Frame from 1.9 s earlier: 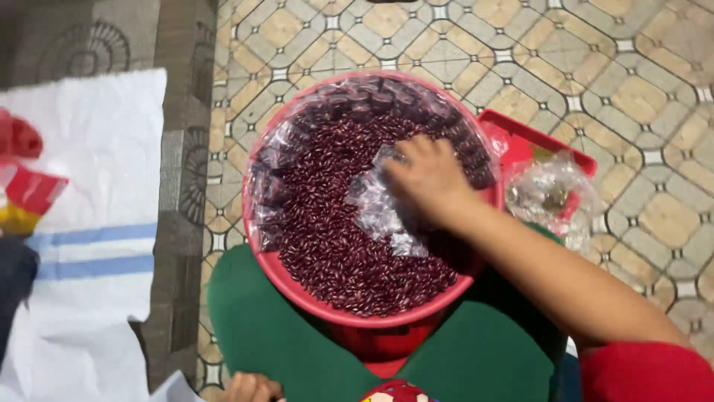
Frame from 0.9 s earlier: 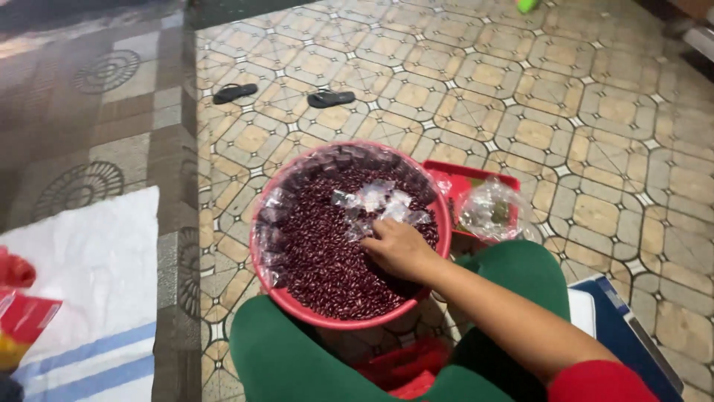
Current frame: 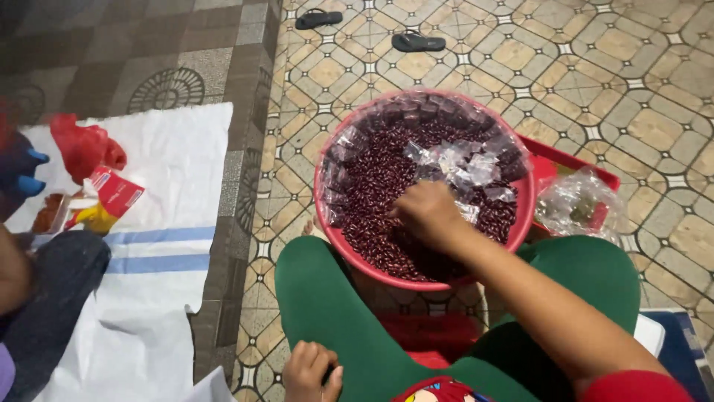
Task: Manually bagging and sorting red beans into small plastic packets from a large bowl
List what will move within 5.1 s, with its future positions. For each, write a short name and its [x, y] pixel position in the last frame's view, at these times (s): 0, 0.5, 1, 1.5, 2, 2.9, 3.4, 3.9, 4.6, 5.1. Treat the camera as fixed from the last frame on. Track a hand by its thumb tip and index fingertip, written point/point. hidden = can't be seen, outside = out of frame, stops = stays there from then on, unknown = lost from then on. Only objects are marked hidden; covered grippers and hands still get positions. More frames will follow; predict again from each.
small clear zip packet: hidden [426, 170] [418, 178] [418, 175] [414, 181] [419, 171] [409, 176] [408, 175] [381, 154] [383, 152]
left hand: [339, 370]/[337, 364] [419, 167]/[417, 157] [420, 176]/[410, 163] [413, 174]/[405, 174] [410, 176]/[404, 179] [413, 183]/[408, 183] [399, 174]/[417, 162] [403, 174]/[411, 160] [383, 162]/[382, 144] [384, 159]/[383, 145]
right hand: [392, 206]/[404, 211] [434, 194]/[432, 184] [430, 198]/[424, 185] [427, 182]/[426, 179] [423, 189]/[420, 188] [431, 174]/[426, 181] [424, 182]/[409, 187] [416, 171]/[396, 171] [383, 225]/[381, 218] [364, 255]/[365, 249]

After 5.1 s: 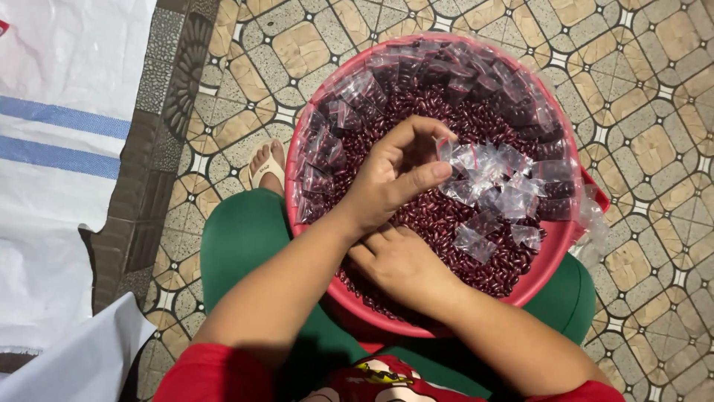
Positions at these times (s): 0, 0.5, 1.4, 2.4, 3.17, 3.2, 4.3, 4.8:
small clear zip packet: [448, 155] [440, 149] [451, 205] [456, 209] [432, 161] [432, 160] [451, 167] [452, 167]
left hand: [449, 171]/[451, 139] [440, 162]/[437, 135] [446, 227]/[449, 186] [454, 226]/[458, 186] [441, 175]/[435, 147] [440, 173]/[434, 147] [437, 155]/[454, 185] [444, 160]/[452, 181]
right hand: [353, 260]/[356, 250] [421, 208]/[411, 217] [555, 151]/[527, 193] [556, 151]/[531, 196] [448, 210]/[444, 215] [447, 211]/[441, 208] [459, 176]/[471, 155] [451, 178]/[460, 167]

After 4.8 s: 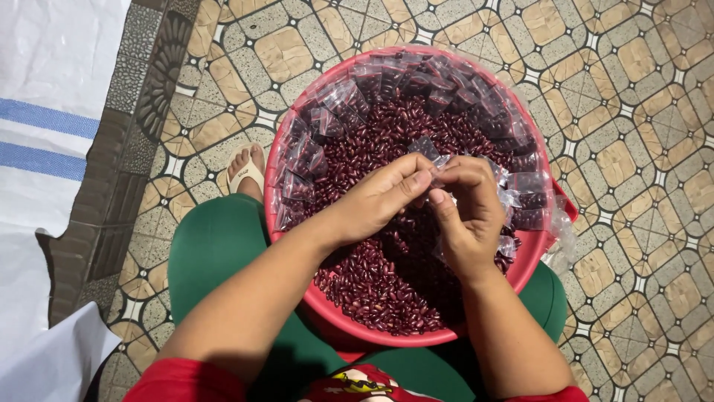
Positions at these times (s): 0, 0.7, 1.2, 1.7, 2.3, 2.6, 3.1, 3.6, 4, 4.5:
small clear zip packet: [433, 179] [430, 179] [431, 175] [432, 179] [465, 132] [449, 102] [462, 96] [469, 88] [476, 90] [478, 94]
left hand: [426, 171]/[433, 192] [423, 167]/[432, 188] [425, 170]/[431, 193] [426, 182]/[429, 194] [471, 259]/[481, 229] [468, 259]/[465, 239] [493, 269]/[498, 245] [498, 268]/[502, 246] [499, 271]/[503, 251] [498, 276]/[496, 256]
right hand: [433, 189]/[440, 179] [425, 187]/[428, 177] [423, 187]/[424, 183] [424, 196]/[430, 191] [467, 127]/[469, 117] [454, 94]/[449, 90] [468, 92]/[458, 88] [477, 83]/[469, 80] [481, 87]/[476, 77] [474, 91]/[472, 80]

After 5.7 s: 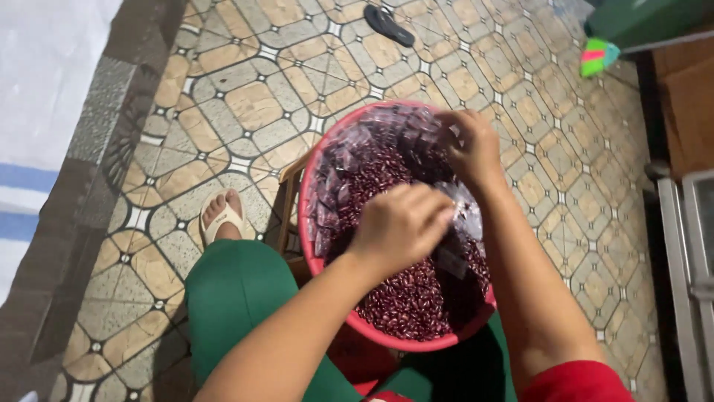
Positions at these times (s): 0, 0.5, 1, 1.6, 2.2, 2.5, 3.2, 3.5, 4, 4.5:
small clear zip packet: hidden [430, 192] [431, 224] [434, 231] [436, 226] [433, 230] [438, 232] [432, 244] stops
left hand: [445, 213]/[444, 205] [431, 184]/[433, 183] [423, 232]/[419, 220] [425, 236]/[421, 231] [448, 212]/[415, 228] [451, 216]/[422, 231] [439, 261]/[451, 214] [436, 254]/[446, 235] stops
right hand: [441, 132]/[436, 118] [425, 196]/[429, 184] [436, 226]/[435, 217] [438, 230]/[437, 216] [443, 226]/[428, 226] [433, 230]/[425, 227] [439, 243]/[439, 246] [435, 245]/[436, 252] [442, 244]/[440, 248] [437, 247]/[437, 254]

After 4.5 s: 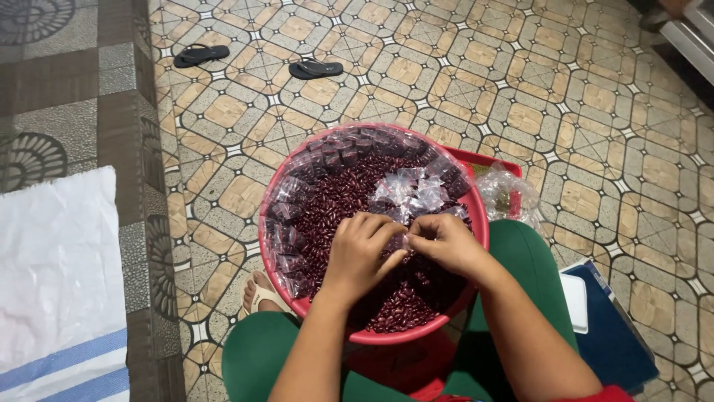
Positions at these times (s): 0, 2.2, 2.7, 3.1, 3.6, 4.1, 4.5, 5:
small clear zip packet: [399, 242] hidden hidden hidden [308, 222] [300, 217] [286, 207] [332, 230]
right hand: [408, 242]/[412, 247] [491, 226]/[494, 225] unknown

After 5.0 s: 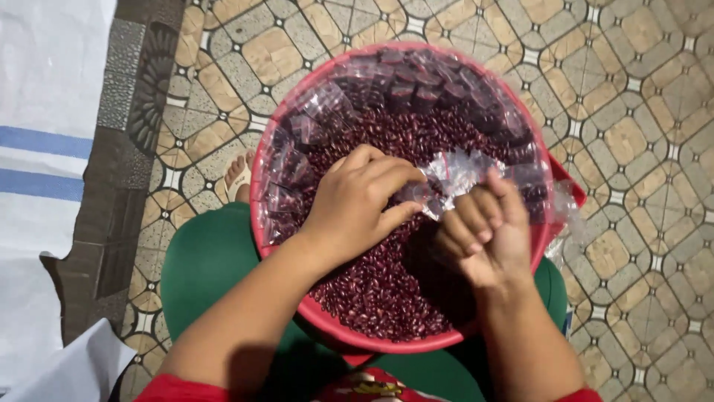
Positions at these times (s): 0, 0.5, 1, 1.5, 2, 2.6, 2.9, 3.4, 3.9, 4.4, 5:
small clear zip packet: [417, 195] [443, 230] [441, 226] [442, 227] [441, 228] [441, 227] [441, 228] [411, 198] [415, 195] [421, 199] [423, 198]
left hand: [415, 209]/[418, 177] [442, 246]/[443, 212] [439, 241]/[441, 207] [440, 242]/[441, 209] [440, 242]/[441, 208] [440, 242]/[440, 207] [441, 241]/[441, 207] [407, 216]/[410, 181] [411, 208]/[412, 175] [409, 202]/[413, 180] [409, 188]/[427, 206]
right hand: [503, 174]/[504, 229] [540, 164]/[523, 219] [544, 166]/[520, 218] [544, 170]/[518, 221] [545, 171]/[520, 219] [540, 171]/[518, 219] [540, 172]/[517, 220] [414, 227]/[428, 262] [429, 194]/[425, 188] [427, 199]/[425, 197] [426, 206]/[433, 194]

